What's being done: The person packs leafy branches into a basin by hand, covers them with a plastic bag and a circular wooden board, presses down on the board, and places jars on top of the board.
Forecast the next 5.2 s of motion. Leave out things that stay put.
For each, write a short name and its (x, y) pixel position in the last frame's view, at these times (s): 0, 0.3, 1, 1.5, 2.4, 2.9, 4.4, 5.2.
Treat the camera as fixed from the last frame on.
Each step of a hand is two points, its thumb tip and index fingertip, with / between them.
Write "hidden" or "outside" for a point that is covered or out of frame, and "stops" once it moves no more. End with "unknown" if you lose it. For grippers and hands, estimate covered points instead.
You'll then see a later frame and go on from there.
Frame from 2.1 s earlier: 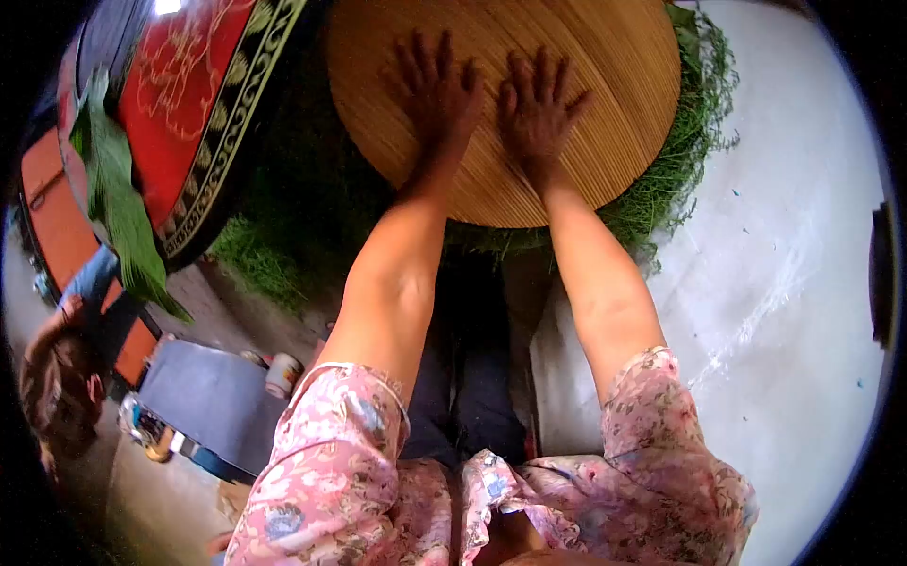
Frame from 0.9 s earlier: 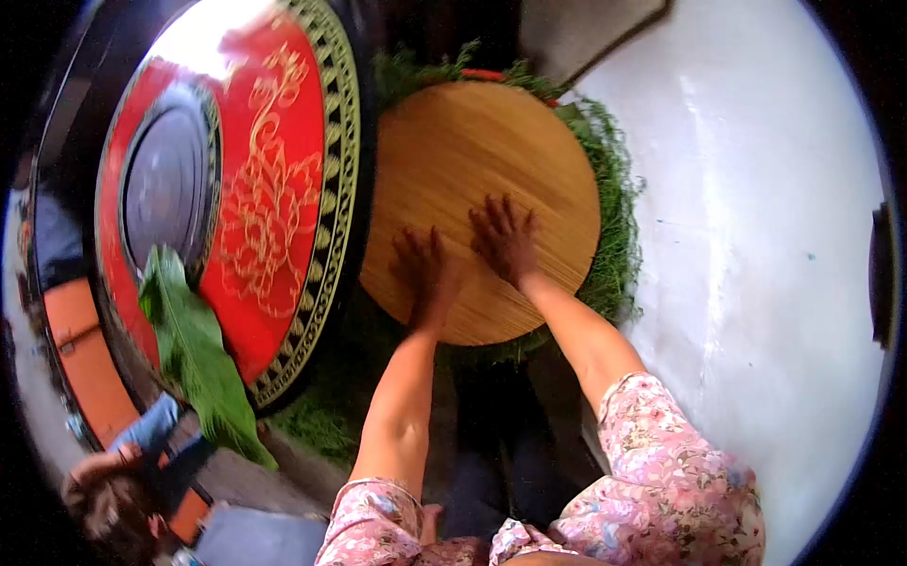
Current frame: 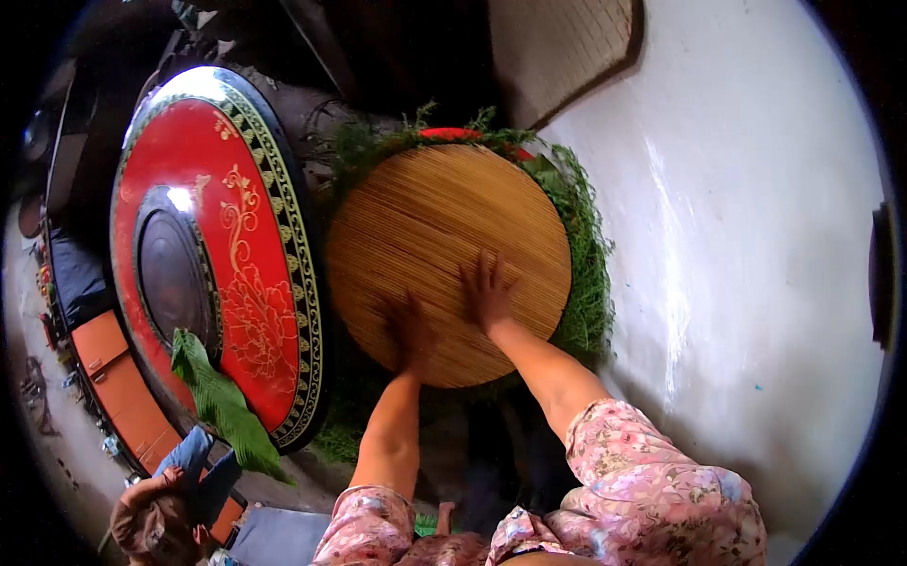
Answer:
right hand: (465, 314)/(464, 266) (477, 312)/(467, 277) (473, 328)/(460, 280) (457, 346)/(446, 287) (472, 340)/(446, 292) (463, 339)/(443, 283) (425, 320)/(393, 273) (421, 322)/(395, 270)

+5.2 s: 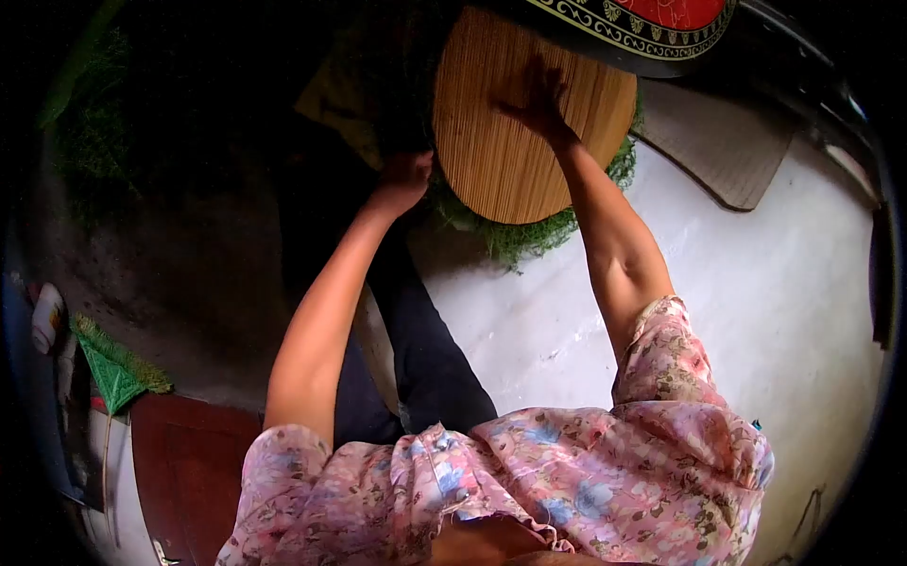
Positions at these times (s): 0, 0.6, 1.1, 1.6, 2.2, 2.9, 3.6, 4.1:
leafy green sprigs: hidden hidden hidden hidden hidden (184, 399) (377, 131) hidden
left hand: (438, 168)/(434, 161) (442, 65)/(439, 31) (427, 37)/(419, 21) (380, 2)/(374, 3) (232, 141)/(242, 129) (92, 361)/(89, 346) (351, 124)/(279, 92) (370, 187)/(295, 170)

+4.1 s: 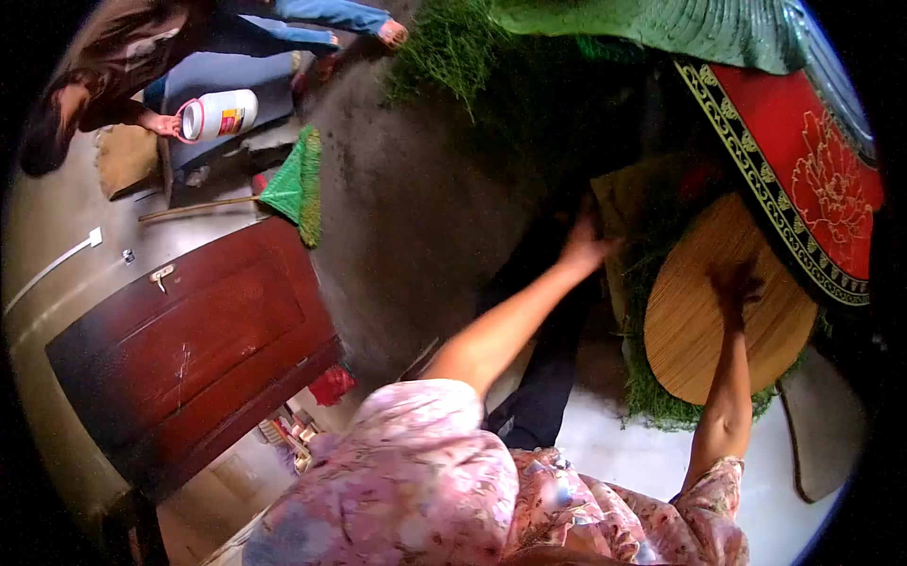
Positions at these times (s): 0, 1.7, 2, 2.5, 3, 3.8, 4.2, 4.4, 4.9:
white plastic jar with red handle: (218, 115) (381, 209) (529, 286) (778, 437) (794, 352) (779, 327) (773, 337) (768, 352) (759, 333)
left hand: (622, 239)/(592, 196) (163, 327)/(198, 329) (342, 347)/(414, 345) (575, 379)/(588, 344) (674, 290)/(694, 258) (493, 322)/(488, 302) (389, 384)/(391, 379) (390, 396)/(391, 394) (317, 370)/(326, 371)
right hand: (717, 274)/(755, 267) (214, 423)/(214, 396) outside (785, 502)/(778, 487) (809, 397)/(810, 387) (761, 347)/(827, 356) (782, 361)/(835, 348) (783, 370)/(839, 353) (417, 341)/(450, 313)

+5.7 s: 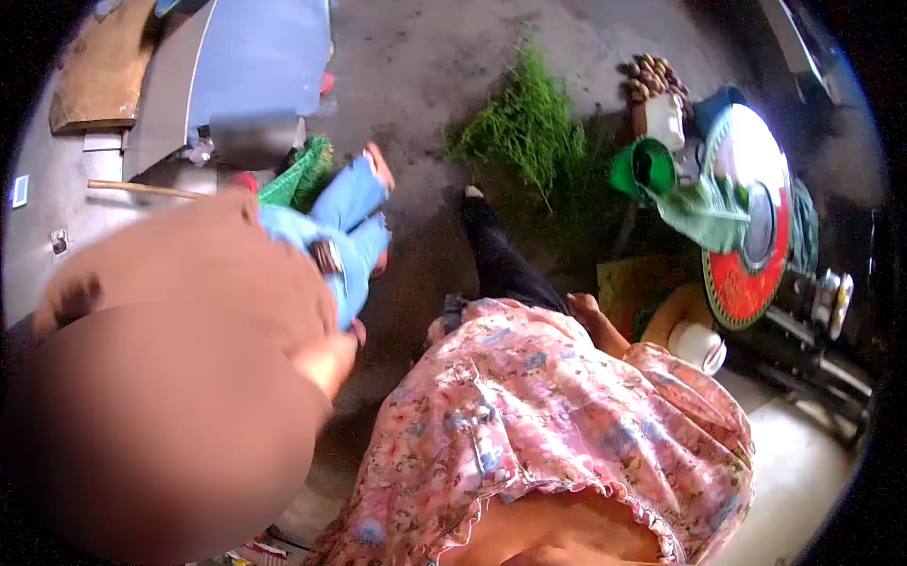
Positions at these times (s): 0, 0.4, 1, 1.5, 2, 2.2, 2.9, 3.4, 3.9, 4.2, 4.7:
red round jar lid: (326, 83) (326, 83) (326, 83) (326, 83) (322, 82) (324, 81) (420, 93) (450, 144) (443, 171) (415, 182) (409, 189)
large clear jar with purple lid: hidden hidden hidden (306, 48) (306, 48) (306, 48) (306, 48) (325, 46) (340, 66) (355, 83) (351, 88)
blue-gray cloth cover: (262, 59) (262, 59) (250, 49) (252, 15) (236, 24) (239, 27) (239, 14) (253, 9) (261, 11) stops
left hand: (367, 319)/(367, 316) (351, 239)/(356, 246) (281, 87)/(284, 98) (266, 10)/(258, 14) (268, 14)/(256, 19) (278, 22)/(266, 27) (302, 21)/(299, 24) (317, 16)/(313, 21) (326, 34)/(326, 40) (342, 54)/(344, 60) (354, 57)/(358, 62)
right hand: (564, 295)/(565, 301) (494, 83)/(495, 89) (371, 61)/(374, 66) (336, 80)/(340, 80) (319, 80)/(315, 75) (321, 79)/(316, 74) (404, 84)/(426, 76) (434, 126)/(467, 128) (427, 148)/(463, 160) (408, 154)/(434, 184) (410, 169)/(421, 204)

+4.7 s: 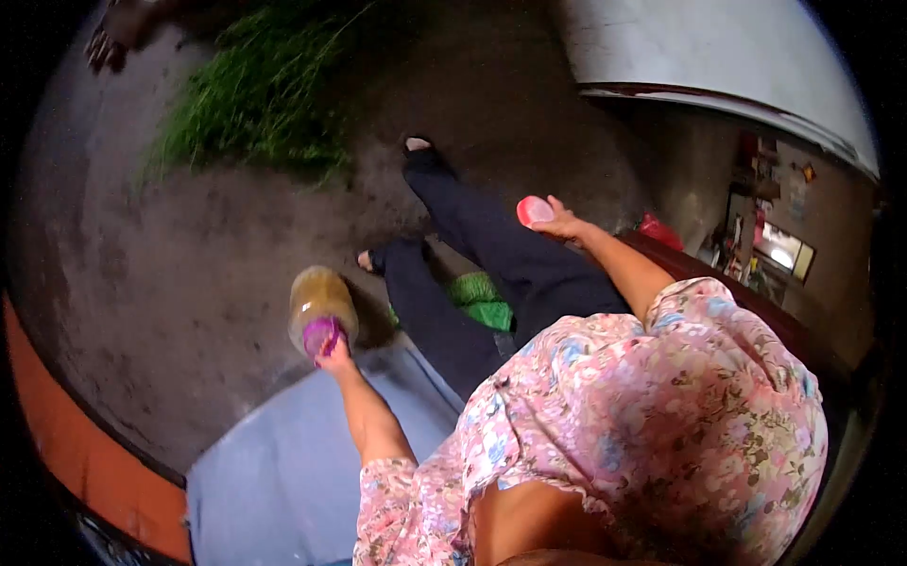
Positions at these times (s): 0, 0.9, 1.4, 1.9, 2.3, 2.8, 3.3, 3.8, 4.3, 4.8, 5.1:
red round jar lid: (536, 214) (647, 190) (696, 116) (709, 32) hidden hidden hidden hidden hidden hidden hidden
large clear jar with purple lid: (323, 313) (369, 139) outside outside outside hidden hidden outside hidden hidden hidden
left hand: (309, 353)/(318, 347) (416, 115)/(428, 154) outside outside unknown
right hand: (534, 229)/(556, 196) (644, 184)/(639, 181) (697, 105)/(675, 121) (710, 26)/(689, 41) unknown

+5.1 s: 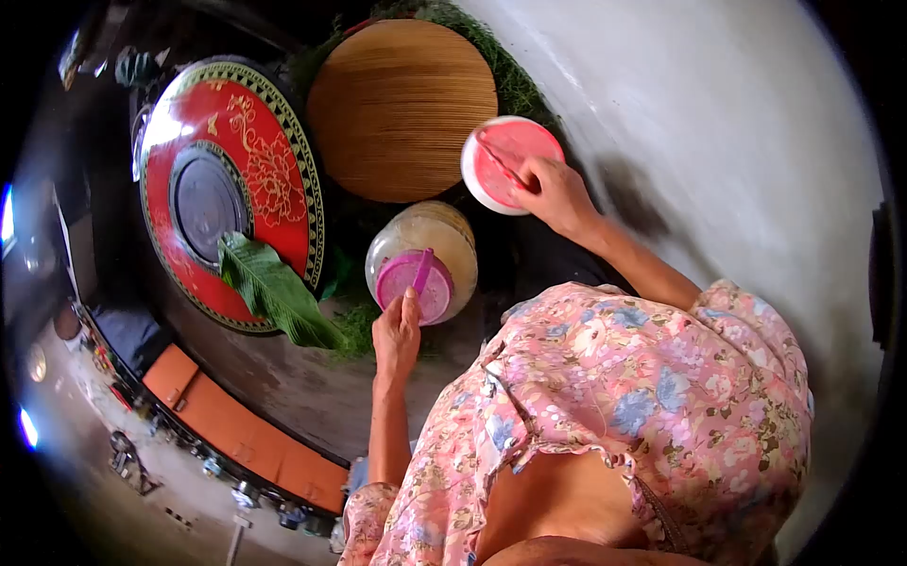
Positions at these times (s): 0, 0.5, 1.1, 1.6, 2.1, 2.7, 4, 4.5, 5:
white plastic jar with red handle: (507, 167) (585, 209) (572, 194) (572, 189) (570, 189) (576, 204) (562, 228) stops
red round jar lid: (517, 161) (604, 209) (596, 199) (590, 189) (582, 190) (587, 204) (567, 232) stops
large clear jar with purple lid: (421, 262) (382, 157) (386, 142) (391, 140) (391, 142) (394, 149) (391, 127) (391, 132) (398, 125)
left hand: (407, 292)/(414, 315) (364, 154)/(360, 187) (375, 126)/(360, 150) (370, 115)/(356, 135) (341, 111)/(331, 109) (369, 122)/(361, 142) (370, 67)/(353, 99) (364, 100)/(355, 101) (509, 307)/(503, 299)
right hand: (519, 190)/(532, 183) (604, 232)/(615, 231) (600, 225)/(609, 223) (594, 210)/(601, 208) (583, 205)/(589, 203) (586, 216)/(595, 205) (448, 127)/(456, 138) (429, 146)/(438, 142) (470, 177)/(469, 177)

